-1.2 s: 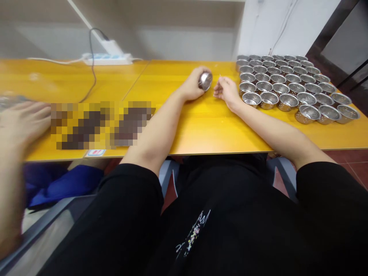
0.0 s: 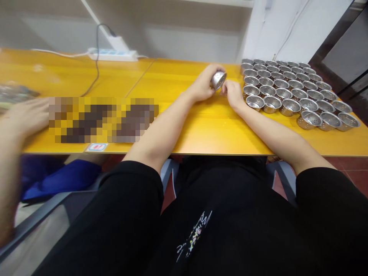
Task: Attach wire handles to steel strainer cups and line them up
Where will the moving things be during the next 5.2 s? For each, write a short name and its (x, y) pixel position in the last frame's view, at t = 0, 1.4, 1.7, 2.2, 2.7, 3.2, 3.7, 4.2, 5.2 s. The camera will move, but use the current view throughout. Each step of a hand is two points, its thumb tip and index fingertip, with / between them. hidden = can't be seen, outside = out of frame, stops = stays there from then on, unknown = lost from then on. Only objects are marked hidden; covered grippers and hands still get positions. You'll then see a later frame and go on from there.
left hand: (220, 93)/(224, 72) (217, 96)/(226, 77) (219, 95)/(226, 77) (222, 93)/(224, 75) (221, 96)/(227, 81) (222, 100)/(221, 79) (219, 88)/(217, 70) (223, 80)/(221, 68) (221, 82)/(219, 73)
right hand: (223, 81)/(223, 92) (215, 83)/(221, 93) (215, 82)/(221, 93) (216, 83)/(223, 92) (216, 76)/(220, 93) (211, 79)/(218, 92) (219, 75)/(217, 89) (213, 74)/(218, 89) (205, 83)/(212, 91)

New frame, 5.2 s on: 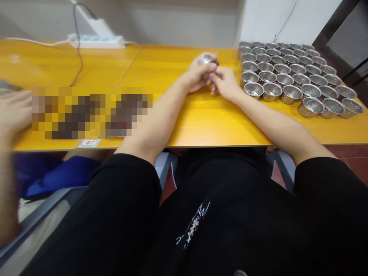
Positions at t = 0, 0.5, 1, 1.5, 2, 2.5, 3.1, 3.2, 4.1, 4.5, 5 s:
steel strainer cup: (208, 64) (210, 63) (209, 64) (209, 64) (209, 64) (208, 69) stops
left hand: (217, 68)/(214, 59) (218, 68)/(216, 55) (219, 69)/(214, 57) (216, 70)/(214, 58) (218, 69)/(212, 58) (217, 70)/(213, 61) (216, 71)/(212, 62) (216, 70)/(212, 63) (219, 70)/(214, 65) (222, 69)/(216, 67) (222, 75)/(214, 67)
right hand: (199, 69)/(207, 78) (199, 70)/(208, 79) (200, 73)/(209, 79) (203, 74)/(208, 79) (206, 73)/(207, 78) (208, 74)/(208, 79) (207, 73)/(208, 79) (207, 73)/(208, 79) (208, 70)/(210, 79) (204, 66)/(212, 80) (205, 71)/(211, 78)

